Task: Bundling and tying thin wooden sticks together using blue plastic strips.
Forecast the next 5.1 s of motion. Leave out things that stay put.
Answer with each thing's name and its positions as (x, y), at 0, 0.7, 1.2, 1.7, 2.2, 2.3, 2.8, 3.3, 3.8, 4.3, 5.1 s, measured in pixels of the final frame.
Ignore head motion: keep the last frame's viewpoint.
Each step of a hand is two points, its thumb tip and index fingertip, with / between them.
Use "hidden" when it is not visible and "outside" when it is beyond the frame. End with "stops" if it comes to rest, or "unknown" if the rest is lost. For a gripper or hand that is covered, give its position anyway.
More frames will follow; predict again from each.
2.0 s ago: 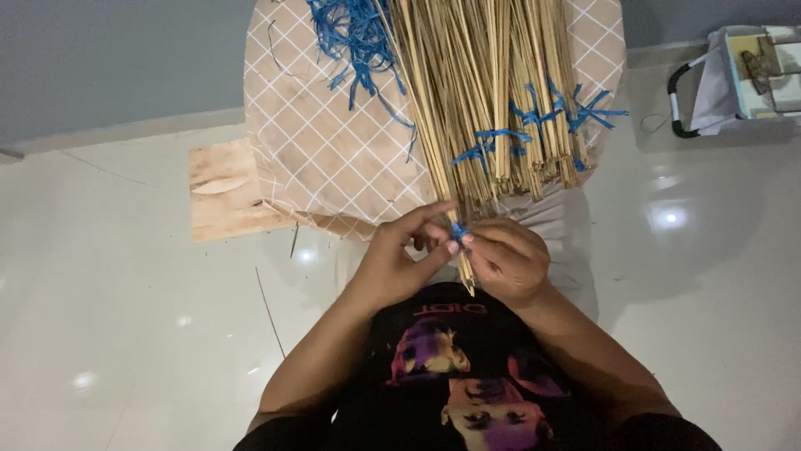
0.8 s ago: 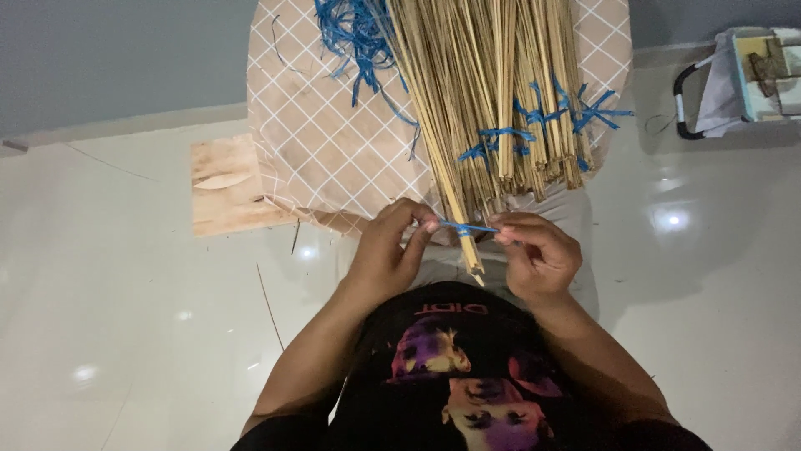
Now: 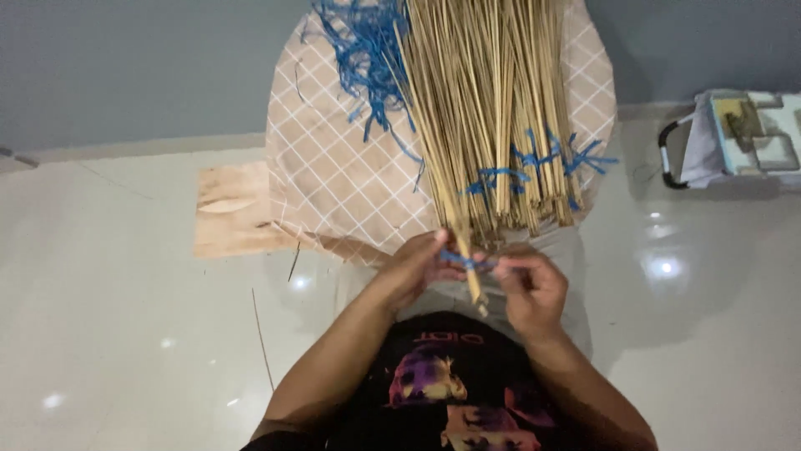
tied bundle of wooden sticks: (438, 169) (170, 72) (202, 47) (580, 71) (579, 96) (578, 98) (580, 89) stops
blue plastic strip: (467, 262) hidden hidden (572, 222) (590, 201) (588, 202) (583, 206) (583, 206) (583, 206) (583, 206) hidden
bunch of thin wooden sticks: hidden hidden hidden hidden hidden hidden hidden (431, 132) (425, 133) (418, 126) (361, 70)
left hand: (442, 232)/(459, 244) (343, 180)/(341, 179) (354, 182)/(349, 180) (443, 236)/(442, 201) (410, 216)/(411, 208) (409, 215)/(408, 208) (428, 203)/(422, 205) (460, 196)/(443, 181) (441, 179)/(437, 176) (401, 179)/(413, 181) (337, 156)/(332, 123)
right hand: (502, 269)/(504, 266) (511, 281)/(503, 262) (492, 277)/(488, 262) (577, 233)/(603, 184) (594, 179)/(592, 158) (597, 178)/(595, 159) (644, 240)/(604, 228) (554, 252)/(530, 252) (546, 249)/(524, 252) stops

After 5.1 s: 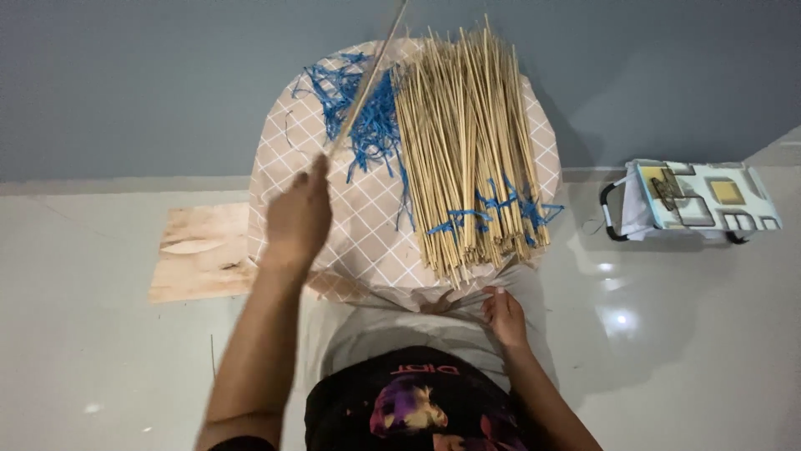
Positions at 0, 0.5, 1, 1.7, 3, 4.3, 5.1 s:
bunch of thin wooden sticks: (350, 119) (300, 104) (288, 88) (272, 69) (278, 193) (425, 162) (436, 154)
left hand: (324, 188)/(321, 161) (233, 141)/(253, 106) (225, 101)/(229, 19) (263, 83)/(252, 113) (306, 245)/(313, 262) (411, 243)/(417, 257) (407, 250)/(420, 259)
right hand: (502, 288)/(483, 292) (501, 289)/(482, 292) (501, 291)/(484, 293) (464, 320)/(473, 332) (409, 194)/(428, 204) (422, 229)/(415, 222) (407, 239)/(400, 240)

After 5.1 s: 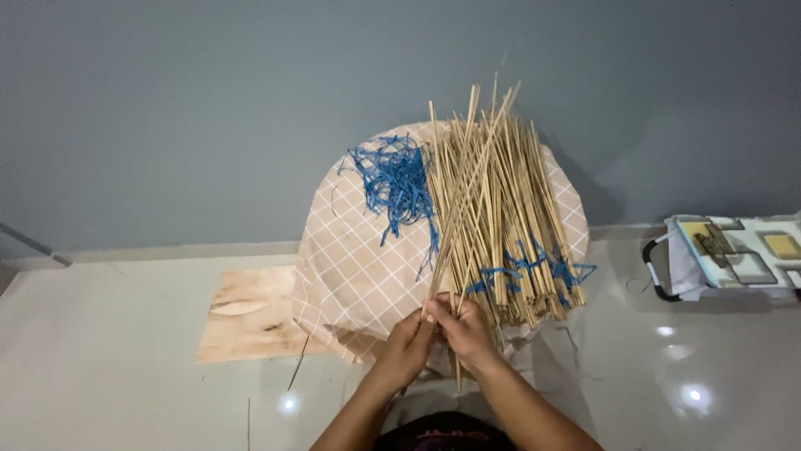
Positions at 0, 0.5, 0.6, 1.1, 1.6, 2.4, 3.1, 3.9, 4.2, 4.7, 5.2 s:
bunch of thin wooden sticks: (457, 225) (463, 254) (480, 256) (463, 231) (483, 227) (474, 224) (505, 226) (543, 222) (576, 276) (583, 289) (587, 255)
left hand: (432, 318)/(445, 326) (419, 311)/(435, 321) (406, 307)/(420, 320) (424, 317)/(435, 333) (426, 325)/(435, 341) (423, 325)/(437, 344) (423, 328)/(440, 339) (451, 350)/(456, 338) (475, 397)/(451, 329) (434, 318)/(453, 327) (449, 287)/(430, 291)
right hand: (432, 307)/(426, 307) (447, 297)/(438, 302) (462, 290)/(453, 297) (440, 303)/(434, 299) (440, 301)/(431, 300) (430, 301)/(434, 299) (448, 287)/(442, 278) (501, 268)/(476, 284) (580, 279)/(548, 282) (545, 297)/(513, 315) (523, 283)/(508, 303)

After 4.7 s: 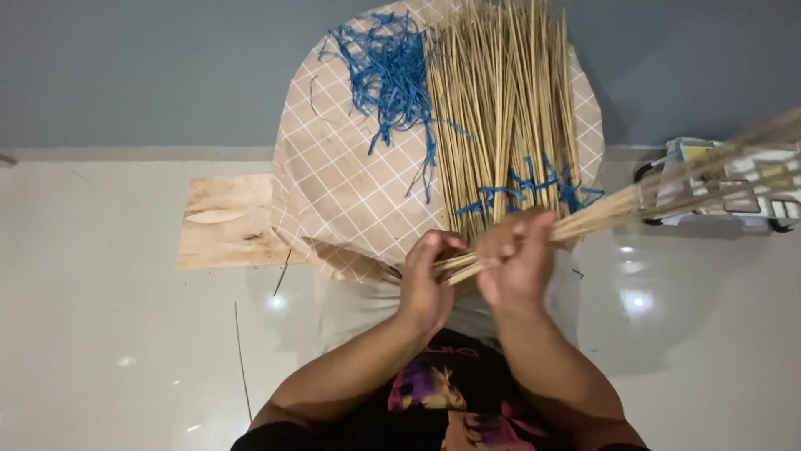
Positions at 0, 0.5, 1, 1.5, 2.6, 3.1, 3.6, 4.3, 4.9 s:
bunch of thin wooden sticks: (613, 209) (623, 170) (632, 164) (635, 130) (631, 97) (637, 156) (581, 104) (574, 126) (504, 140)
left hand: (437, 233)/(456, 244) (450, 200)/(427, 204) (420, 184)/(421, 193) (386, 191)/(397, 202) (421, 221)/(433, 242) (420, 226)/(431, 241) (432, 232)/(442, 241) (437, 235)/(456, 245) (441, 251)/(424, 173)
right hand: (566, 216)/(527, 234) (540, 199)/(519, 221) (529, 198)/(514, 220) (508, 197)/(496, 217) (487, 194)/(480, 218) (486, 192)/(461, 204) (469, 202)/(455, 201) (462, 205)/(457, 193) (428, 215)/(432, 234)

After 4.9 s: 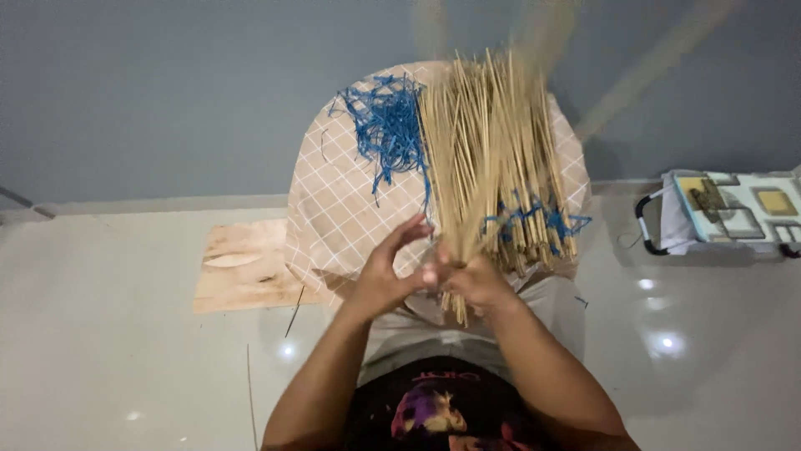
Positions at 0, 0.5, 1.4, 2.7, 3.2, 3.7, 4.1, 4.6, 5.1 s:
bunch of thin wooden sticks: (491, 182) (235, 184) (241, 215) (242, 257) (242, 277) (255, 209) (287, 183) (307, 371) (296, 368)
left hand: (440, 282)/(423, 214) (299, 162)/(327, 198) (337, 223)/(354, 257) (344, 245)/(356, 286) (358, 265)/(384, 302) (382, 274)/(384, 315) (389, 324)/(344, 310) (400, 312)/(404, 309) (382, 305)/(373, 310)
right hand: (428, 251)/(434, 268) (450, 246)/(468, 223) (394, 286)/(390, 270) (403, 304)/(401, 261) (408, 314)/(403, 278) (396, 322)/(422, 347) (422, 301)/(437, 317) (425, 307)/(425, 300) (388, 289)/(383, 286)

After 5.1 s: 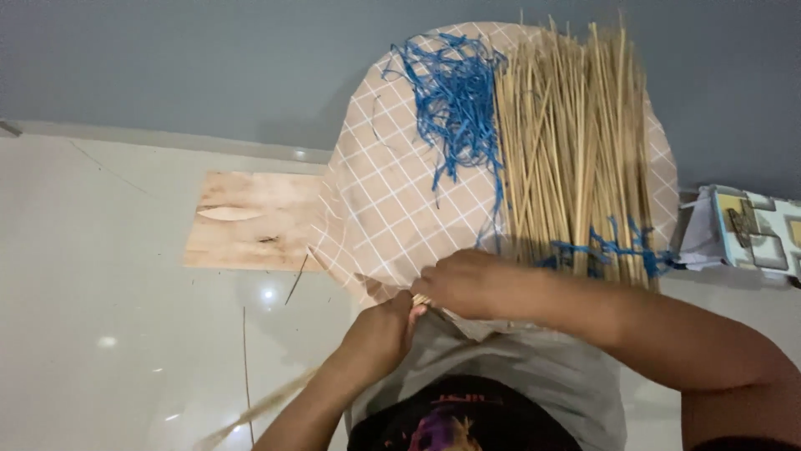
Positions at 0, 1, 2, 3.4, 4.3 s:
bunch of thin wooden sticks: (319, 373) (389, 294) (461, 332) (440, 284) (476, 291)
blue plastic strip: hidden (459, 145) (539, 169) (490, 279) (484, 304)
left hand: (421, 312)/(407, 312) (395, 296)/(388, 312) (485, 333)/(467, 348) (440, 285)/(441, 309) (479, 299)/(491, 257)
right hand: (434, 298)/(427, 292) (462, 144)/(462, 142) (550, 177)/(541, 162) (527, 115)/(523, 119) (495, 291)/(482, 310)

